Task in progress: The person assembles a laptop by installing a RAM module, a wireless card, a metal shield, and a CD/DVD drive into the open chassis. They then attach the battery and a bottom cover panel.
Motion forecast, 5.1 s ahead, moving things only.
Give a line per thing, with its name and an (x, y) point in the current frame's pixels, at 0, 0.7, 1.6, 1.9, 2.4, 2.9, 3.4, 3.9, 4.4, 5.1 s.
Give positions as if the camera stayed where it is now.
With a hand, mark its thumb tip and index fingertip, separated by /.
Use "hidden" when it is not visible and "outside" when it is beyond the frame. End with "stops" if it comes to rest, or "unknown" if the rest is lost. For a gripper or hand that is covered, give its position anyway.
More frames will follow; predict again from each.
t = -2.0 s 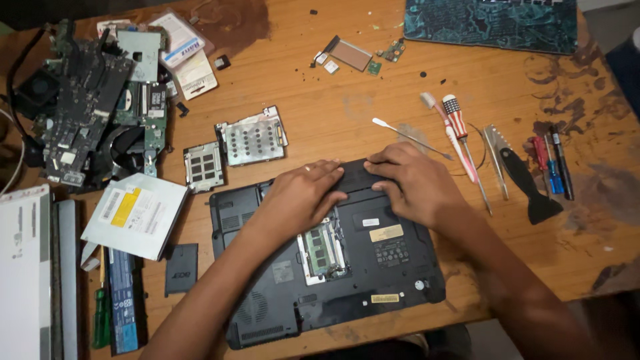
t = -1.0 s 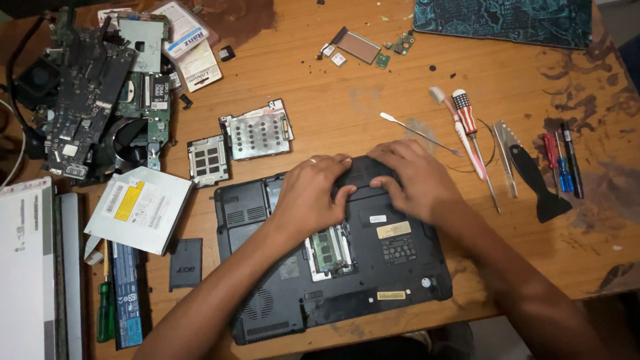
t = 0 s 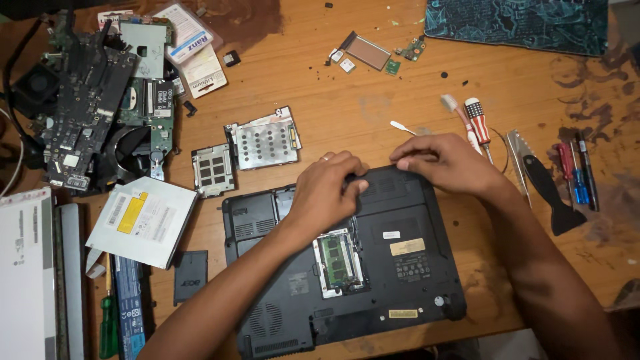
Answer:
flag-patterned screwdriver: (481, 132) (481, 132) (481, 132) (481, 132) (481, 132) (481, 132) (479, 129) (480, 120) (537, 117) (459, 132)
left hand: (364, 185)/(362, 176) (373, 207)/(392, 192) (303, 171)/(317, 164) (361, 227)/(361, 201) (354, 216)/(355, 194) (346, 215)/(355, 191) (346, 221)/(352, 194) (352, 226)/(356, 177) (355, 227)/(358, 183) (389, 199)/(381, 172)
right hand: (403, 166)/(395, 158) (453, 152)/(459, 156) (395, 182)/(435, 184) (401, 176)/(433, 184) (401, 161)/(441, 172) (395, 170)/(431, 176) (482, 146)/(496, 149) (490, 135)/(498, 126) (484, 135)/(482, 138) (427, 158)/(426, 154)

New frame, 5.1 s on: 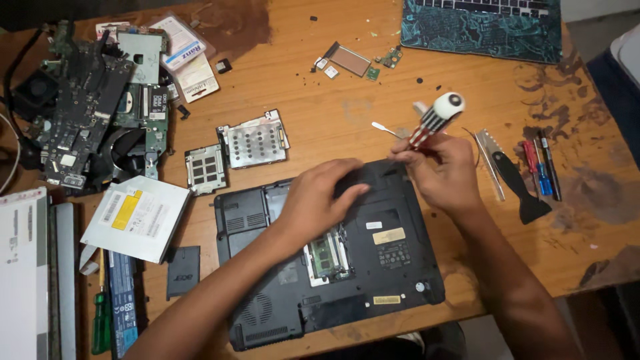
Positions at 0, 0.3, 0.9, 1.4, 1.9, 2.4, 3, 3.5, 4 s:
flag-patterned screwdriver: (428, 127) (427, 134) (447, 141) (435, 134) (425, 143) (423, 135) (430, 134) (431, 138) (477, 113)
left hand: (366, 190)/(359, 165) (395, 169)/(392, 161) (402, 177)/(400, 161) (400, 174)/(399, 159) (390, 171)/(399, 166) (387, 166)/(399, 160) (384, 169)/(396, 168) (385, 170)/(401, 166) (379, 157)/(385, 144)
right hand: (401, 152)/(400, 148) (396, 163)/(406, 151) (399, 168)/(420, 160) (410, 158)/(411, 151) (402, 163)/(406, 152) (409, 164)/(405, 152) (413, 159)/(402, 144) (400, 160)/(405, 150) (441, 140)/(437, 138)

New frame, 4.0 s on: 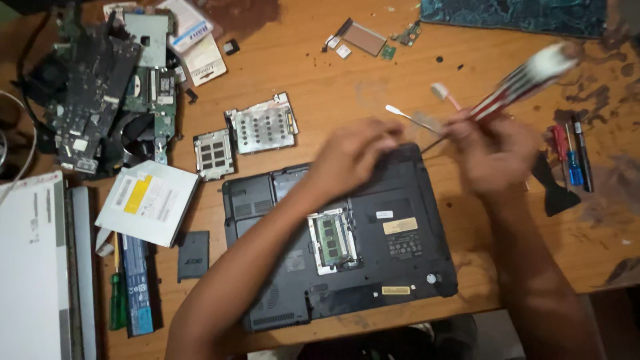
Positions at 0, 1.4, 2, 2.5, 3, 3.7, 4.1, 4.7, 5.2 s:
flag-patterned screwdriver: (500, 97) (409, 120) (414, 120) stops
hard drive in perforated metal shield: (263, 126) (263, 126) (259, 121) (279, 139) (344, 202) (328, 202) (301, 195) stops
left hand: (389, 142)/(397, 128) (226, 161)/(205, 136) (242, 138)/(241, 118) (270, 174)/(270, 141) (290, 211)/(314, 188) (296, 197)/(287, 207) (273, 192)/(264, 204) (273, 191)/(265, 205) (279, 189)/(271, 206)
right hand: (458, 124)/(453, 122) (432, 134)/(446, 133) (431, 128)/(443, 130) (406, 137)/(411, 134) (372, 191)/(359, 167) (362, 193)/(350, 174) (381, 168)/(371, 156) (386, 166)/(376, 158) (383, 169)/(373, 162)

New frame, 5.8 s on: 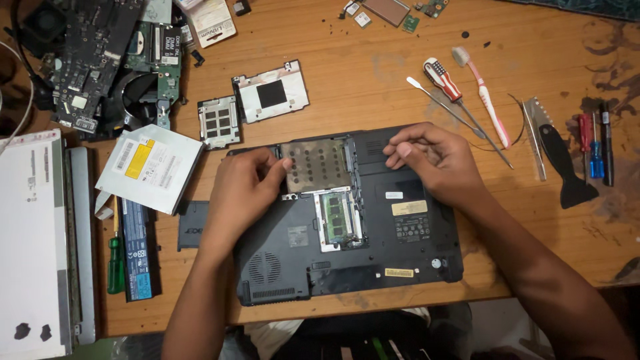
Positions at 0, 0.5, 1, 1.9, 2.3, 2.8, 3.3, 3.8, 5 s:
left hand: (289, 161)/(273, 178) (285, 162)/(274, 176) (286, 165)/(275, 170) (284, 177)/(284, 177) (287, 178)/(285, 177) (259, 148)/(252, 160) (285, 171)/(260, 179) (75, 159)/(56, 177) (208, 226)/(185, 226)
right hand: (403, 148)/(394, 143) (404, 148)/(395, 143) (401, 151)/(394, 146) (396, 153)/(391, 153) (392, 161)/(390, 160) (408, 148)/(401, 152) (407, 148)/(401, 152) (409, 144)/(404, 149) (370, 172)/(373, 130)

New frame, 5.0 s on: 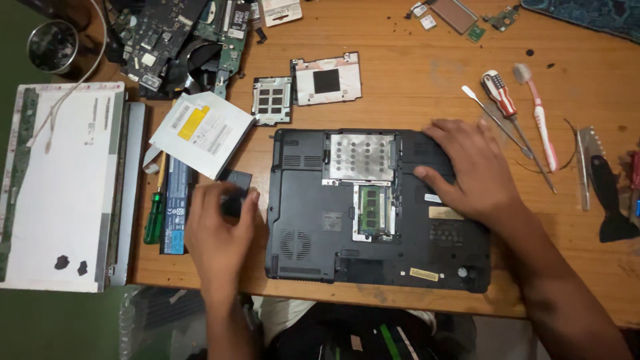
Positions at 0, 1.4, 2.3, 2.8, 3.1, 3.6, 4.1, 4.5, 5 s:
silver CD/DVD drive: (203, 133) (272, 155) (479, 172) (489, 201) (568, 198) (547, 201) (546, 203) (540, 210) (523, 214)
left hand: (255, 194)/(233, 189) (226, 190)/(298, 101) (477, 242)/(449, 130) (435, 213)/(467, 245) (338, 144)/(329, 118) (305, 124)/(295, 100) (306, 122)/(296, 101) (306, 121)/(297, 101) (301, 120)/(294, 106)
right hand: (419, 171)/(429, 130) (473, 150)/(488, 130) (521, 218)/(471, 194) (541, 225)/(545, 174) (592, 223)/(639, 176) (578, 226)/(600, 173) (578, 227)/(595, 172) (563, 233)/(584, 181) (532, 235)/(553, 186)

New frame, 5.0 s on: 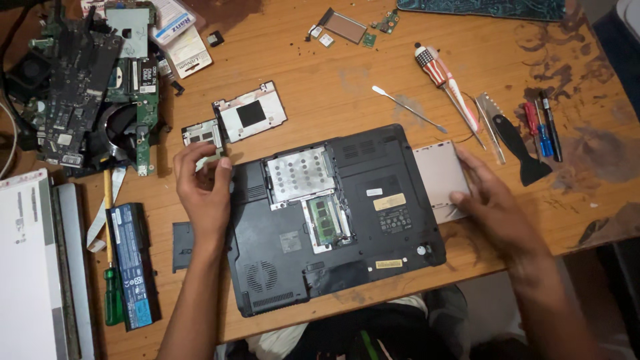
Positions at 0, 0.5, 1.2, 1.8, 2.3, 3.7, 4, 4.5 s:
silver CD/DVD drive: (440, 182) (426, 189) hidden hidden hidden hidden hidden hidden
small black Acer cover panel: (182, 246) (182, 246) (182, 246) (182, 246) (182, 246) (179, 245) (187, 238) (191, 232)
left hand: (225, 159)/(214, 148) (228, 162)/(218, 151) (221, 164)/(216, 155) (212, 161)/(205, 152) (137, 157)/(128, 150) (182, 236)/(159, 224) (159, 228)/(161, 224) (166, 219)/(168, 216)
right hand: (451, 198)/(455, 152) (401, 224)/(426, 161) (427, 207)/(435, 165) (437, 191)/(448, 169) (424, 94)/(424, 92) (384, 109)/(381, 107) (361, 141)/(360, 118) (362, 156)/(359, 134)

